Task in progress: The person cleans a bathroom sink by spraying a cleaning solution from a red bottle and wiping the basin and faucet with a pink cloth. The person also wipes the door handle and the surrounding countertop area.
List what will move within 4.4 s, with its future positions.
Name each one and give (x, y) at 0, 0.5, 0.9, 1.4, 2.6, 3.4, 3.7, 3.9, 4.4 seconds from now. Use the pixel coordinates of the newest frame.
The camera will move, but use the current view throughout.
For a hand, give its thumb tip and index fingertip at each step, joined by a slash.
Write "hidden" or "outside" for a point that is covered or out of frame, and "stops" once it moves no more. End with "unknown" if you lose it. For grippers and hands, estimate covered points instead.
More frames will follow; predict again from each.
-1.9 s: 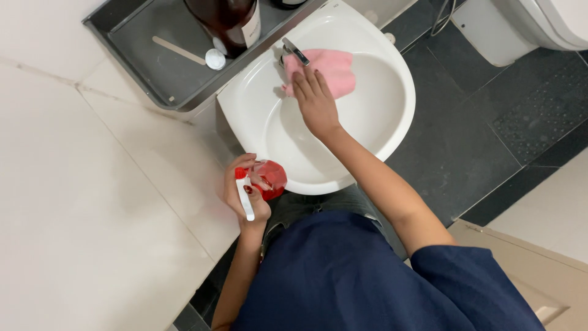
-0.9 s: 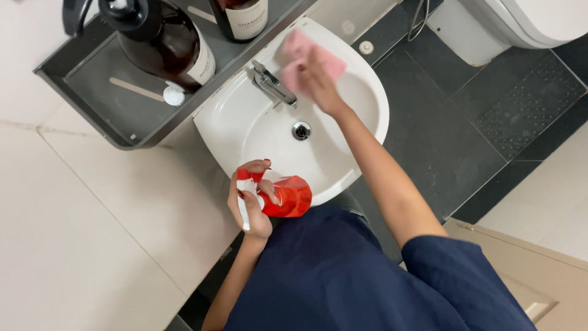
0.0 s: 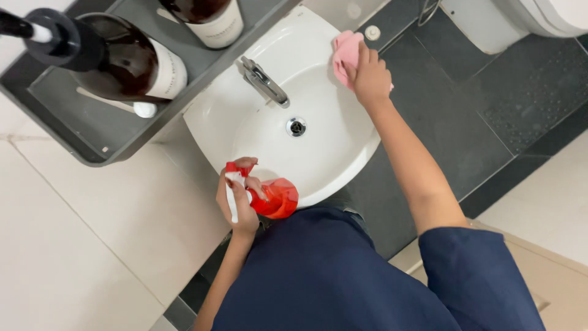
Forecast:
pink cloth: (349, 57) (384, 101) (349, 45) (346, 114) (340, 91) (317, 96) (350, 69) (357, 77) (410, 143)
red spray bottle: (266, 197) (283, 179) (270, 203) (272, 208) (251, 221) (259, 229) (275, 230) (275, 228) (285, 231)
left hand: (233, 179)/(246, 163) (253, 155)/(268, 140) (244, 188)/(261, 171) (243, 189)/(262, 172) (213, 218)/(234, 189) (244, 222)/(257, 195) (283, 219)/(287, 201) (283, 216)/(286, 196) (291, 219)/(294, 196)
right hand: (348, 68)/(363, 43) (372, 118)/(400, 99) (325, 80)/(320, 34) (339, 134)/(328, 119) (342, 112)/(335, 89) (302, 121)/(301, 99) (333, 104)/(334, 71) (362, 104)/(367, 70) (416, 147)/(414, 138)

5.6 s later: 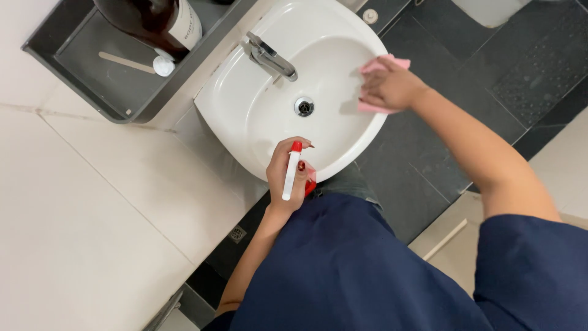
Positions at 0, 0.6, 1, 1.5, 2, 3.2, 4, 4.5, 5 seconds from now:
pink cloth: (382, 83) (380, 86) (384, 83) (351, 10) (391, 105) (305, 142) (293, 108) (343, 98) (292, 105)
red spray bottle: (300, 175) (301, 165) (302, 162) (302, 154) (300, 158) (287, 175) (277, 168) (271, 168) (272, 167)
left hand: (303, 159)/(304, 142) (302, 149)/(302, 135) (304, 149)/(303, 135) (310, 147)/(306, 132) (306, 150)/(302, 133) (301, 168)/(295, 148) (274, 171)/(284, 150) (252, 169)/(272, 148) (256, 173)/(274, 149)
right hand: (362, 102)/(366, 100) (375, 84)/(403, 67) (371, 94)/(407, 69) (349, 4)/outside (390, 84)/(383, 86) (309, 164)/(304, 163) (278, 132)/(272, 106) (328, 128)/(322, 103) (286, 133)/(266, 113)

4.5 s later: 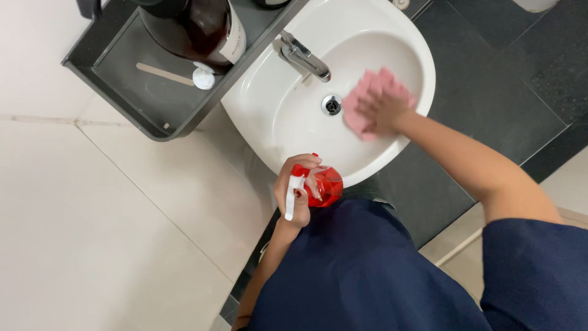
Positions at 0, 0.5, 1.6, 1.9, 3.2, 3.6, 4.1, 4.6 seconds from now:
pink cloth: (377, 103) (322, 108) (410, 101) (400, 45) (480, 117) (419, 100) (410, 114) (406, 43)
red spray bottle: (315, 188) (316, 187) (333, 185) (336, 185) (337, 130) (335, 128) (335, 128) (338, 125)
left hand: (298, 190)/(313, 164) (302, 194)/(315, 166) (324, 181)/(333, 157) (338, 179)/(338, 155) (357, 125)/(327, 100) (355, 129)/(327, 105) (351, 123)/(324, 103) (350, 123)/(326, 100)
right hand: (359, 134)/(353, 108) (314, 137)/(295, 117) (385, 128)/(404, 89) (400, 63)/(436, 17) (464, 117)/(500, 106) (404, 119)/(432, 105) (394, 125)/(426, 101) (400, 57)/(425, 14)

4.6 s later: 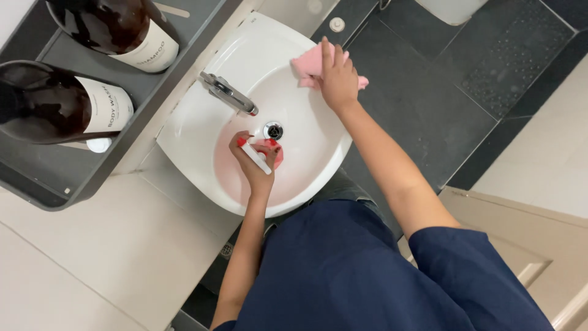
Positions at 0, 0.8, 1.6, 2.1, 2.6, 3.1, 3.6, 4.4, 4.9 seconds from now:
pink cloth: (318, 64) (345, 134) (279, 41) (316, 22) (374, 48) (280, 14) (326, 20) (342, 68) (307, 80)
red spray bottle: (264, 154) (259, 153) (257, 144) (254, 140) (257, 136) (255, 134) (254, 133) (257, 146) (246, 204)
left hand: (276, 149)/(246, 133) (278, 153)/(250, 138) (279, 148)/(250, 131) (275, 143)/(245, 125) (274, 138)/(247, 120) (271, 134)/(244, 117) (261, 129)/(239, 117) (264, 143)/(247, 122) (227, 196)/(234, 169)
right hand: (318, 77)/(326, 38) (340, 143)/(349, 122) (260, 50)/(260, 15) (313, 11)/(316, 23) (379, 25)/(380, 29) (244, 37)/(240, 21) (326, 28)/(328, 43) (335, 90)/(349, 61) (309, 97)/(302, 65)

